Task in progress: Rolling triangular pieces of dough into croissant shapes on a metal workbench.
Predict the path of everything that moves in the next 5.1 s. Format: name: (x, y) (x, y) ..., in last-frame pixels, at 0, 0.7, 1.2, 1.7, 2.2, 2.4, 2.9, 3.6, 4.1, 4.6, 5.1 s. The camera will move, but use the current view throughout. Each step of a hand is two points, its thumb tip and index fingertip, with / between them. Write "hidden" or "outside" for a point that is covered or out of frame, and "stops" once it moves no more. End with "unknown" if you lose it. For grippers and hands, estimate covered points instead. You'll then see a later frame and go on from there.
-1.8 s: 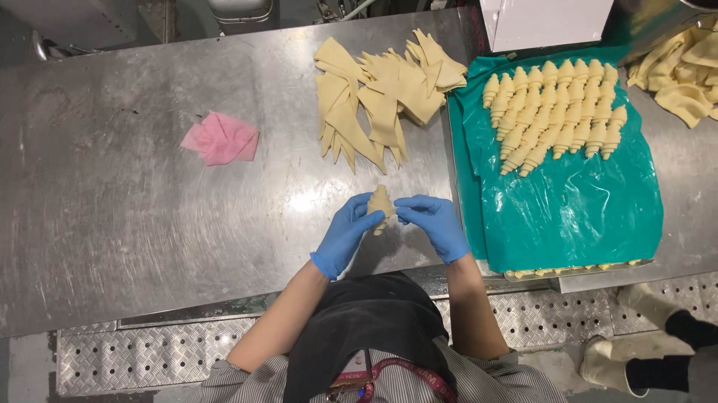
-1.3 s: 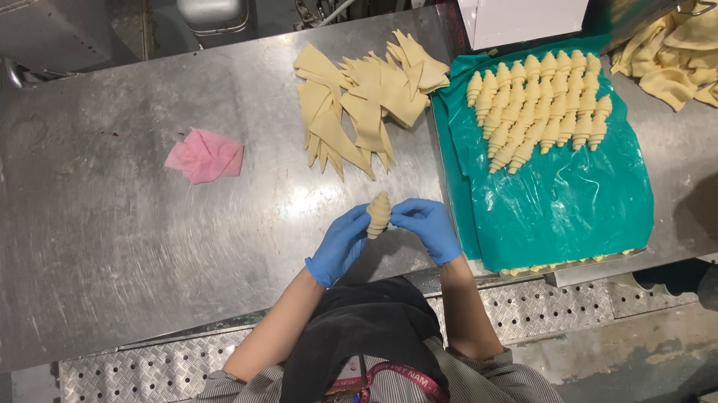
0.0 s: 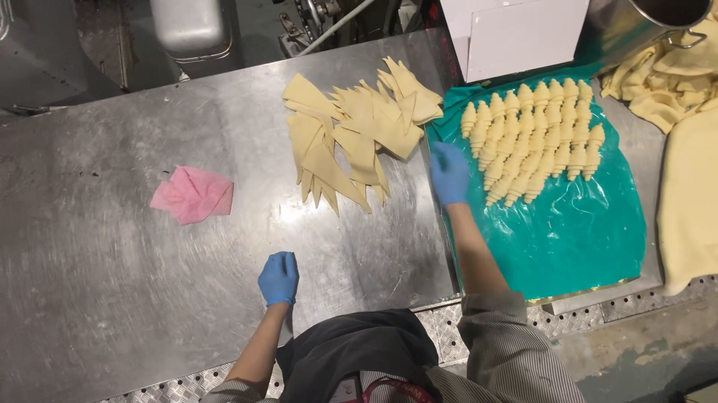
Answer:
croissant dough piece: hidden (339, 242) (333, 282) (323, 288) (320, 294) (317, 292) (308, 278) (312, 282) (304, 275) (300, 276) (302, 282)
left hand: (289, 254)/(288, 257) (316, 250)/(330, 241) (343, 287)/(345, 275) (341, 310)/(345, 305) (332, 306)/(335, 297) (333, 309)/(337, 305) (333, 314)/(337, 309) (344, 312)/(350, 314) (330, 320)/(318, 336) (320, 315)/(317, 312) (321, 328)/(319, 316)
right hand: (433, 155)/(437, 145) (337, 228)/(340, 219) (326, 275)/(321, 277) (291, 207)/(286, 208) (331, 281)/(329, 294) (310, 266)/(303, 272) (276, 216)/(275, 225) (267, 215)/(258, 202) (301, 241)/(293, 231) (324, 312)/(323, 306) (338, 311)/(329, 303)

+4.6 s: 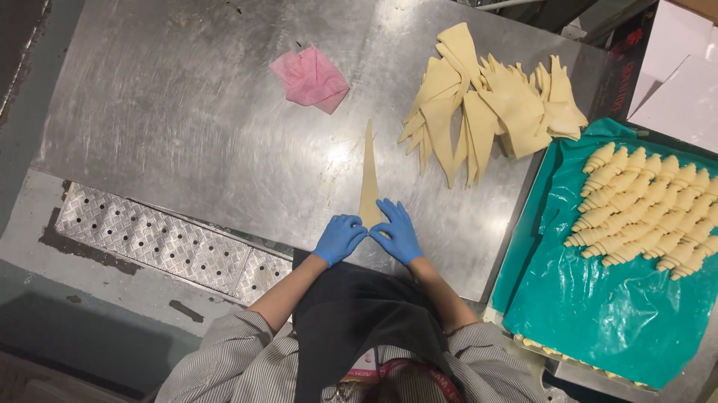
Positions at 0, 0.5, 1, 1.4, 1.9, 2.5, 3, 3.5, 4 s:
croissant dough piece: (369, 193) (369, 198) (371, 200) (371, 191) (369, 188) (367, 194) (369, 177) (371, 180) (380, 173)
left hand: (366, 235)/(364, 232) (360, 247)/(364, 236) (368, 259)/(372, 232) (372, 236)/(369, 206) (376, 235)/(374, 207) (367, 248)/(371, 224) (375, 212)/(375, 186) (368, 215)/(375, 197) (384, 185)/(383, 174)
right hand: (371, 235)/(373, 230) (383, 241)/(380, 231) (384, 247)/(377, 232) (377, 233)/(373, 212) (384, 227)/(384, 207) (375, 224)/(376, 206) (387, 208)/(388, 195) (391, 204)/(394, 191) (398, 189)/(403, 172)

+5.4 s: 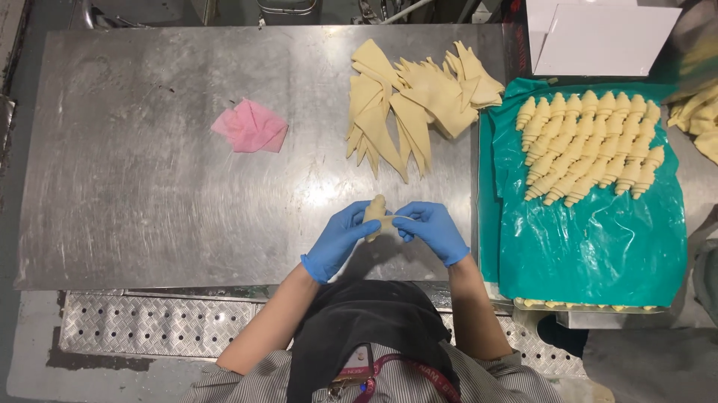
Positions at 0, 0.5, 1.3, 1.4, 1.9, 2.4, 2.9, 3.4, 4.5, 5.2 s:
croissant dough piece: (377, 217) (382, 215) (395, 215) (399, 213) (417, 227) (577, 189) (595, 204) stops
croissant dough piece: hidden hidden hidden hidden hidden hidden (489, 95) (489, 95) (450, 124) (355, 249)
left hand: (377, 227)/(381, 204) (389, 226)/(390, 210) (392, 221)/(394, 205) (393, 220)/(398, 205) (403, 216)/(420, 231) (327, 202)/(336, 212) (334, 214)/(329, 222) (334, 213)/(329, 223) (380, 195)/(349, 163) (356, 256)/(367, 247)
right hand: (397, 221)/(394, 220) (399, 223)/(395, 217) (415, 219)/(412, 210) (416, 219)/(411, 210) (422, 238)/(413, 216) (587, 187)/(602, 192) (481, 131)/(491, 116) (456, 125)/(469, 117) (480, 108)/(478, 91) (365, 223)/(354, 245)

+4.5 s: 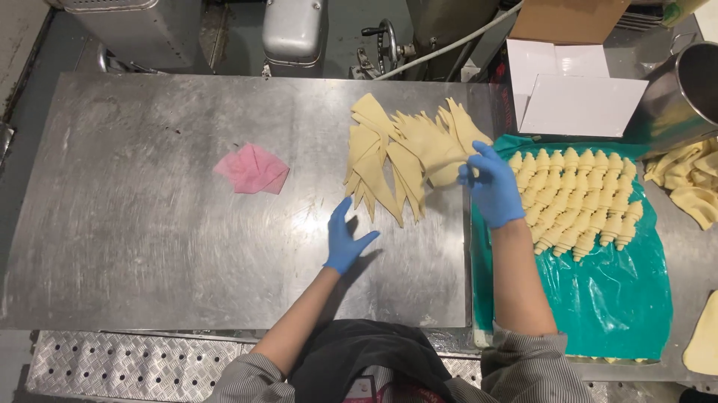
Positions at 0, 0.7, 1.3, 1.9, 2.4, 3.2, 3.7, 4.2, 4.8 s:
croissant dough piece: (448, 171) (350, 284) (333, 270) (331, 255) (331, 254) (332, 262) (327, 256) (323, 254) (322, 252)
left hand: (377, 233)/(349, 200) (350, 292)/(361, 282) (344, 293)/(348, 296) (346, 294)/(349, 295) (348, 296)/(351, 301) (356, 298)/(356, 303) (334, 305)/(328, 293) (332, 289)/(328, 288) (335, 318)/(333, 290)
right hand: (476, 160)/(474, 143) (361, 258)/(348, 279) (324, 247)/(320, 249) (317, 205)/(316, 209) (317, 191)/(314, 192) (307, 185)/(305, 176) (345, 291)/(343, 282) (336, 285)/(339, 280) (347, 302)/(336, 284)

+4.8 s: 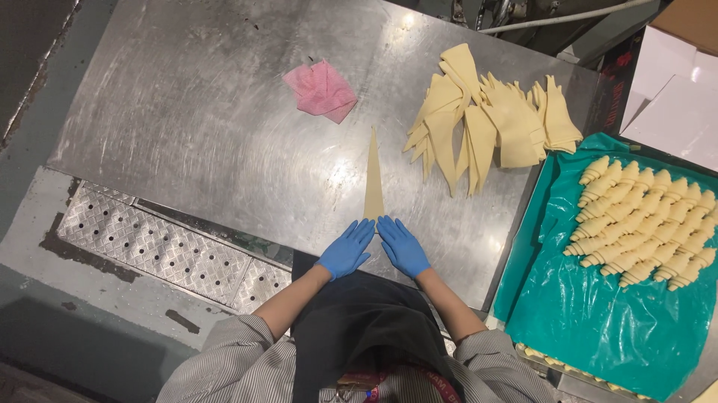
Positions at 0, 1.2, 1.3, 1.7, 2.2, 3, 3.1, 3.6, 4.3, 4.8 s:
croissant dough piece: (374, 190) (376, 184) (376, 181) (373, 184) (375, 168) (390, 194) (394, 200) (416, 209) (439, 220) (443, 220)
left hand: (368, 256)/(373, 230) (382, 240)/(379, 211) (379, 234)/(378, 205) (374, 235)/(379, 209) (381, 198)/(380, 174) (390, 190)/(393, 187) (390, 194)/(396, 192) (416, 214)/(419, 199) (435, 223)/(440, 209) (444, 227)/(448, 210)
right hand: (384, 245)/(378, 225) (392, 226)/(383, 211) (386, 224)/(381, 209) (384, 206)/(380, 192) (398, 198)/(398, 182) (396, 190)/(388, 186) (400, 199)/(392, 202) (433, 220)/(434, 222) (451, 227)/(451, 228) (448, 221)/(447, 222)

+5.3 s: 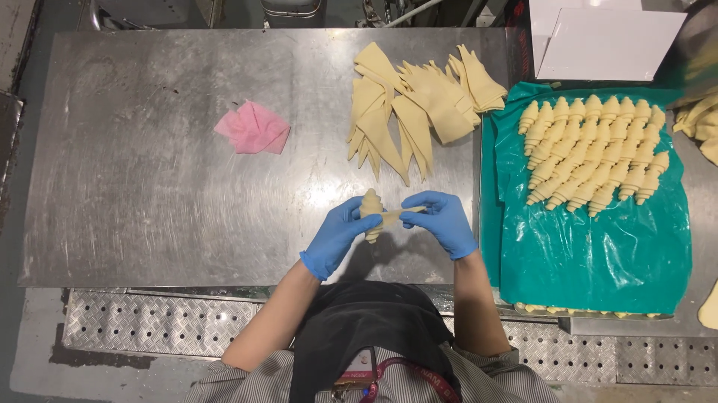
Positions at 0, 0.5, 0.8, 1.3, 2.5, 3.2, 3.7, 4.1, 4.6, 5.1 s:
croissant dough piece: (372, 215) (382, 207) (380, 206) (386, 212) (603, 185) (617, 200) stops
flat dough triangle: hidden hidden hidden hidden hidden hidden (396, 195) (384, 191) (361, 203) (327, 224)
flat dough triangle: hidden hidden hidden hidden hidden hidden (399, 193) (387, 190) (383, 201) (457, 173)
left hand: (378, 220)/(381, 203) (389, 222)/(391, 202) (387, 221)/(387, 201) (378, 218)/(384, 202) (333, 217)/(328, 213) (333, 221)/(328, 218) (390, 209)/(383, 186) (378, 207)/(377, 189) (349, 208)/(357, 204) (312, 238)/(317, 234)
right hand: (404, 217)/(403, 207) (397, 218)/(397, 209) (397, 217)/(397, 210) (403, 217)/(399, 209) (609, 183)/(635, 185) (441, 138)/(454, 130) (405, 186)/(403, 183) (387, 203)/(389, 189) (392, 197)/(395, 193) (412, 209)/(396, 222)

